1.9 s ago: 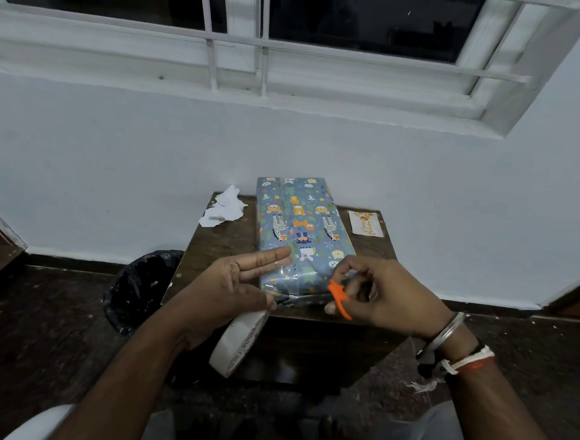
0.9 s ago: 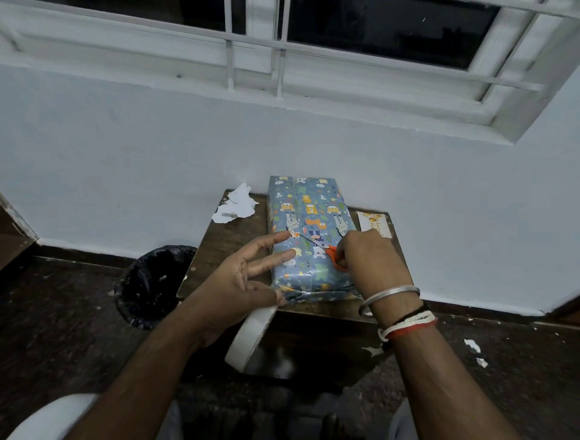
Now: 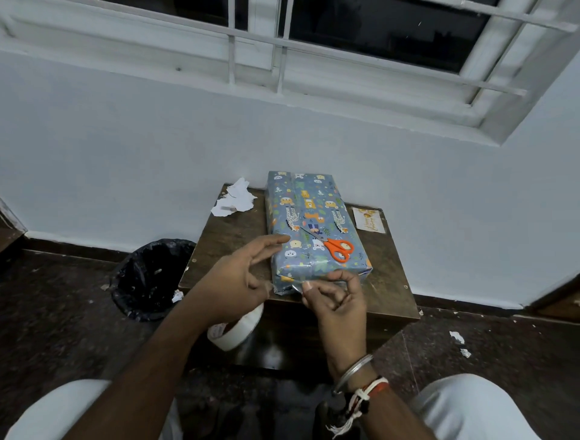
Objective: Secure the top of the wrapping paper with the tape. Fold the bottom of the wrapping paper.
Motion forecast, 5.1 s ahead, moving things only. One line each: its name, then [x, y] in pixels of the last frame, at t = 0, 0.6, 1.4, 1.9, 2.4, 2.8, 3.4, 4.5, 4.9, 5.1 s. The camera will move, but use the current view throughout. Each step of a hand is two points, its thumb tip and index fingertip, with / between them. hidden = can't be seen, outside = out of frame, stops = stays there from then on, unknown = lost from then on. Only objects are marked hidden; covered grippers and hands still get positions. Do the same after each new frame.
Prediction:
box wrapped in blue animal-print paper: [314, 229] [314, 229] [314, 229] [314, 229] [314, 229] [317, 229] [339, 196] [352, 190] stops
orange-handled scissors: [331, 246] [331, 246] [331, 246] [329, 241] [382, 262] hidden hidden [409, 267] stops
roll of clear tape: [236, 327] [236, 332] [235, 332] [263, 314] [268, 300] [270, 307] [270, 305] [279, 324] [299, 333] [307, 332]
left hand: [264, 289]/[289, 241] [262, 295]/[297, 249] [260, 295]/[297, 254] [288, 285]/[303, 228] [293, 272]/[293, 215] [295, 279]/[291, 221] [296, 281]/[291, 219] [301, 287]/[290, 249] [313, 291]/[312, 268] [325, 291]/[323, 269]
right hand: [306, 287]/[327, 278] [297, 293]/[325, 285] [301, 291]/[326, 295] [324, 263]/[321, 246] [367, 267]/[368, 262] [350, 243]/[344, 251] [340, 258]/[366, 224] [367, 246]/[396, 234] [323, 277]/[318, 273] [325, 282]/[321, 285]

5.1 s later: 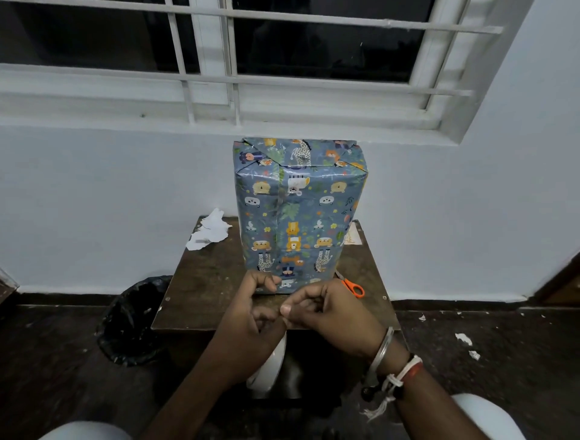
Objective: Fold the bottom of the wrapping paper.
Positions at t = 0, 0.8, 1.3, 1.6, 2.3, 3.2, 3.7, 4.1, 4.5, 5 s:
roll of clear tape: [267, 363] [307, 323] [313, 313] [313, 316] [302, 323] [292, 342] [287, 343] [281, 345] stops
left hand: [287, 316]/[278, 295] [335, 325]/[306, 296] [340, 332]/[327, 304] [335, 330]/[331, 307] [320, 317]/[304, 283] [303, 307]/[302, 283] [304, 310]/[296, 276] [310, 310]/[293, 273] [301, 309]/[292, 263] [292, 308]/[300, 278]
right hand: [286, 307]/[284, 311] [320, 282]/[318, 286] [322, 291]/[317, 291] [319, 293]/[314, 292] [310, 286]/[311, 287] [310, 280]/[310, 283] [308, 284]/[307, 283] [317, 281]/[338, 292] [342, 290]/[350, 285] [345, 299]/[361, 293]

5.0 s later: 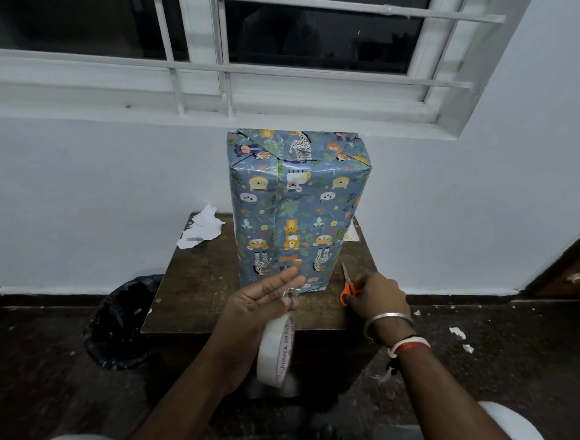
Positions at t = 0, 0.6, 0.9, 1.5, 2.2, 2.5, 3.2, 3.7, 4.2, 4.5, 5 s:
orange-handled scissors: [348, 288] [353, 294] [345, 312] [338, 332] [338, 329] [339, 328] [346, 317] [353, 302] [348, 300] [355, 306] [383, 331]
roll of clear tape: [276, 349] [275, 350] [275, 352] [276, 358] [277, 363] [277, 363] [266, 357] [274, 355] [272, 366] [282, 375] [282, 382]
left hand: [291, 310]/[298, 278] [286, 300]/[301, 280] [295, 308]/[301, 280] [302, 313]/[312, 288] [298, 321]/[314, 295] [303, 322]/[315, 292] [287, 313]/[298, 275] [294, 314]/[295, 267] [290, 322]/[289, 270] [302, 326]/[292, 261] [312, 305]/[307, 227]
right hand: [344, 297]/[359, 291] [354, 306]/[363, 298] [337, 332]/[348, 334] [333, 341]/[329, 360] [333, 340]/[330, 352] [335, 340]/[335, 352] [346, 335]/[344, 326] [357, 308]/[364, 290] [350, 291]/[351, 292] [304, 274]/[297, 272] [305, 234]/[325, 221]

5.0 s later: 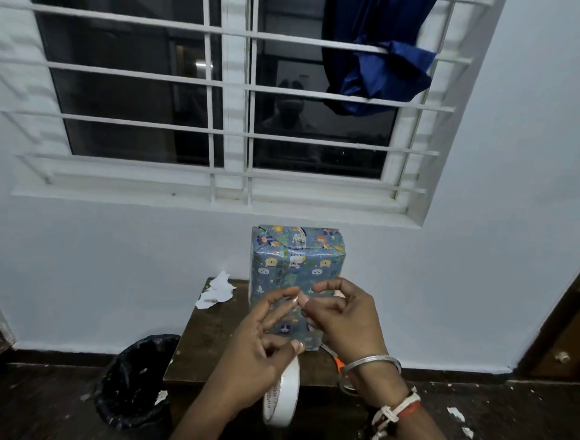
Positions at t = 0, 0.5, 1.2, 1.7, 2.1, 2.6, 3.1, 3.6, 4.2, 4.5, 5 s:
orange-handled scissors: [338, 362] [338, 362] [338, 362] [338, 362] [338, 362] [338, 362] [338, 362] [338, 362] [338, 356] [338, 353] [338, 349]
roll of clear tape: [282, 390] [274, 310] [274, 316] [277, 315] [276, 307] [284, 322] [303, 421] [302, 411] [294, 408] [294, 412] [285, 411]
left hand: [302, 343]/[300, 291] [290, 272]/[278, 224] [291, 277]/[272, 234] [291, 278]/[272, 234] [286, 271]/[268, 235] [291, 283]/[272, 265] [308, 388]/[288, 368] [313, 377]/[301, 362] [306, 374]/[299, 344] [307, 377]/[301, 346] [307, 376]/[300, 340]
right hand: [300, 296]/[312, 288] [293, 222]/[300, 204] [279, 240]/[291, 217] [282, 242]/[302, 214] [293, 236]/[293, 225] [289, 259]/[284, 260] [300, 365]/[296, 365] [310, 356]/[308, 361] [310, 352]/[309, 352] [310, 351]/[309, 352] [336, 345]/[343, 352]

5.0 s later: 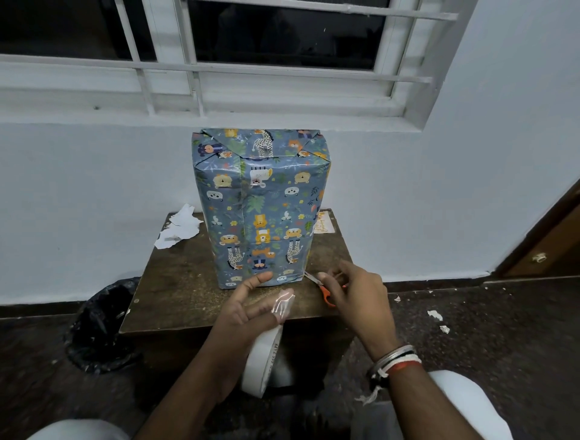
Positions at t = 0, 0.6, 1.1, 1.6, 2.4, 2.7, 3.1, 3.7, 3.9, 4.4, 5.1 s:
orange-handled scissors: [324, 290] [329, 296] [315, 326] [313, 332] [316, 331] [313, 332] [315, 332] [313, 333] stops
roll of clear tape: [262, 360] [253, 355] [250, 354] [257, 363] [258, 367] [258, 367] [258, 367] [258, 366] [258, 366] [258, 368] [258, 374]
left hand: [286, 320]/[277, 278] [282, 315]/[287, 279] [274, 306]/[287, 288] [280, 327]/[291, 296] [283, 329]/[295, 298] [282, 329]/[296, 298] [283, 328]/[295, 296] [282, 328]/[294, 295] [283, 330]/[295, 295] [283, 330]/[295, 295] [284, 334]/[300, 305]
right hand: [321, 277]/[330, 283] [333, 305]/[342, 296] [312, 334]/[313, 347] [311, 342]/[310, 355] [312, 343]/[314, 357] [311, 345]/[313, 357] [312, 346]/[314, 357] [312, 346]/[311, 355] stops

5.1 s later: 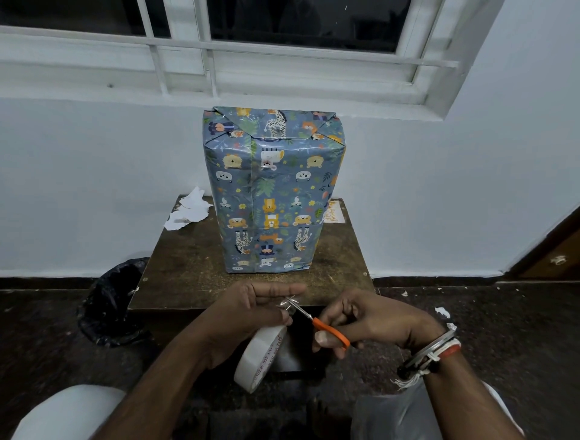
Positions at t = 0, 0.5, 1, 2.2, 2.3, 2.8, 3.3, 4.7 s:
orange-handled scissors: [318, 323] [318, 324] [315, 329] [319, 324] [318, 323] [342, 288] [336, 281] hidden
roll of clear tape: [261, 357] [261, 357] [261, 357] [248, 358] [249, 359] [254, 348] stops
left hand: [289, 321]/[306, 292] [287, 320]/[304, 292] [287, 320]/[305, 284] [279, 321]/[302, 290] [280, 320]/[301, 287] [278, 310]/[289, 265] [282, 309]/[283, 262] [279, 308]/[281, 258]
right hand: [316, 335]/[314, 343] [316, 336]/[314, 344] [312, 342]/[315, 348] [314, 341]/[315, 341] [314, 342]/[314, 339] [336, 308]/[353, 292] [345, 284]/[351, 273] [292, 272]/[290, 266]

